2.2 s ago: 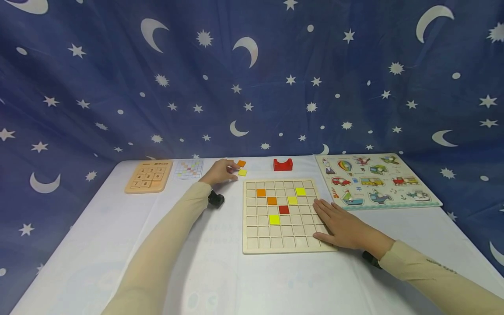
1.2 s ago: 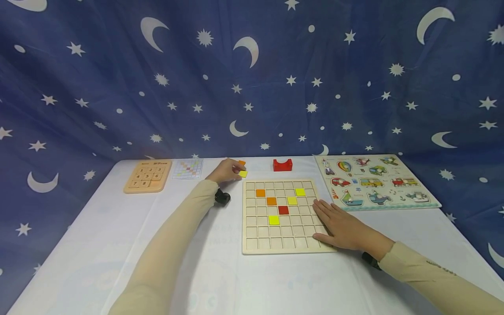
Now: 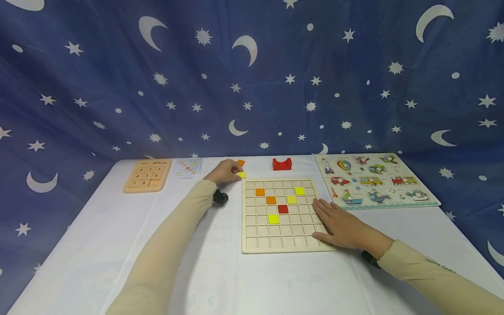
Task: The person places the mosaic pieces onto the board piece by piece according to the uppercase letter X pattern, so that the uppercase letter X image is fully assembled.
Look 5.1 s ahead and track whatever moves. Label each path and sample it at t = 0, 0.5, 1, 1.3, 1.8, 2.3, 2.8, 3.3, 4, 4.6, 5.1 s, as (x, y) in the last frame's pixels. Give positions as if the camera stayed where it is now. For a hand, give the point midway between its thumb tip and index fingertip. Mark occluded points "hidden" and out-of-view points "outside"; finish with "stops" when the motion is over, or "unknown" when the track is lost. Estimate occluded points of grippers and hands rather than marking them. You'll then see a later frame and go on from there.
yellow square mosaic tile: (241, 174) (239, 176) (244, 180) (250, 191) (255, 206) (258, 219) (261, 226) stops
left hand: (241, 176) (238, 177) (243, 182) (249, 192) (254, 209) (257, 222) (261, 229) stops

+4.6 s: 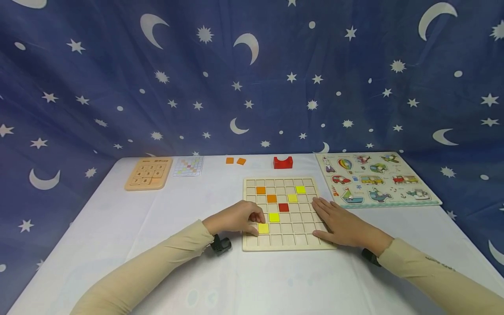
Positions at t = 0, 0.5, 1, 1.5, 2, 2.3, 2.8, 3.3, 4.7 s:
left hand: (260, 231) (259, 230) (257, 230) (253, 231) (253, 230) (254, 215) (242, 168) (239, 162) (242, 169)

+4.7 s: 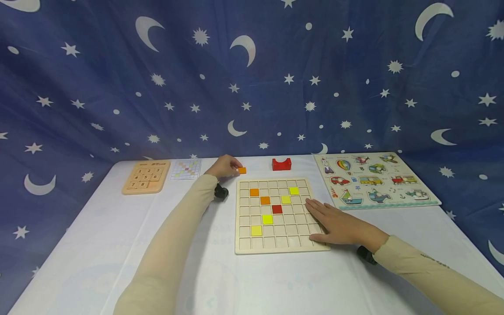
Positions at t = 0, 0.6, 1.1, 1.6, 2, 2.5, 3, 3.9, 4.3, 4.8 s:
orange square mosaic tile: (242, 171) (241, 171) (240, 173) (239, 173) (239, 173) (241, 171) (245, 170) (263, 191) (273, 201) (283, 209)
left hand: (240, 171) (239, 173) (237, 174) (238, 175) (238, 175) (239, 173) (243, 173) (262, 193) (271, 203) (280, 211)

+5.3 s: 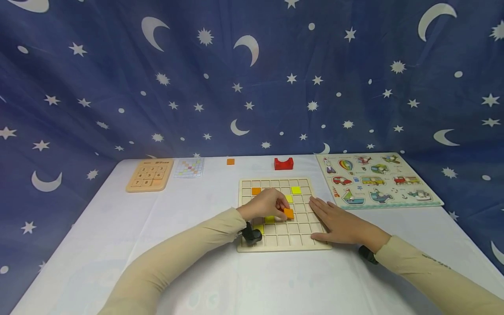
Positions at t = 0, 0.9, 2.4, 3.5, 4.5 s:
left hand: (286, 215) (289, 219) (257, 185) (229, 162) (231, 165)

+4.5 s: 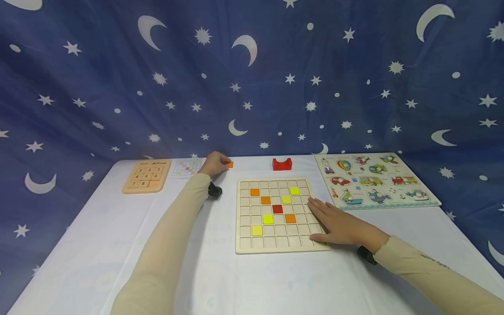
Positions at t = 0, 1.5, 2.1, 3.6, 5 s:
orange square mosaic tile: (229, 164) (229, 173) (229, 174) (274, 196) (302, 224)
left hand: (229, 165) (228, 175) (228, 175) (274, 198) (301, 227)

